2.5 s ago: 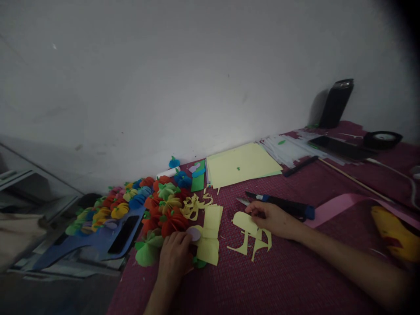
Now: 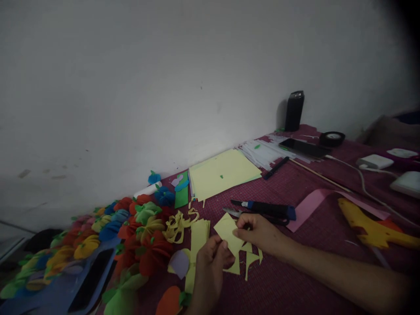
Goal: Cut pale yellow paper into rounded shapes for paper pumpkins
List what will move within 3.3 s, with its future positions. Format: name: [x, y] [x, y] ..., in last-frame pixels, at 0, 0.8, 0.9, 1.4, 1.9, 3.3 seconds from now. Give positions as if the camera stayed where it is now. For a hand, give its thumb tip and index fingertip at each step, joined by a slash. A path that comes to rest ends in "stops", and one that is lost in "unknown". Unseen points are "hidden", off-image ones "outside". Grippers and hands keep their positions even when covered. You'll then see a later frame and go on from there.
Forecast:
left hand: [228, 241]/[232, 240] [228, 241]/[232, 253] [227, 241]/[232, 253] [227, 241]/[231, 255] [224, 238]/[231, 245] [222, 237]/[230, 244]
right hand: [235, 232]/[240, 234] [236, 234]/[241, 237] [236, 235]/[241, 237] [235, 235]/[238, 234] [235, 234]/[234, 222] [233, 230]/[238, 235]

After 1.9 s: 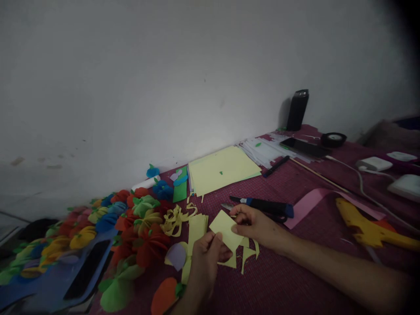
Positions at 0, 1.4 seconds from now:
right hand: [233, 229]/[232, 217] [232, 225]/[236, 231]

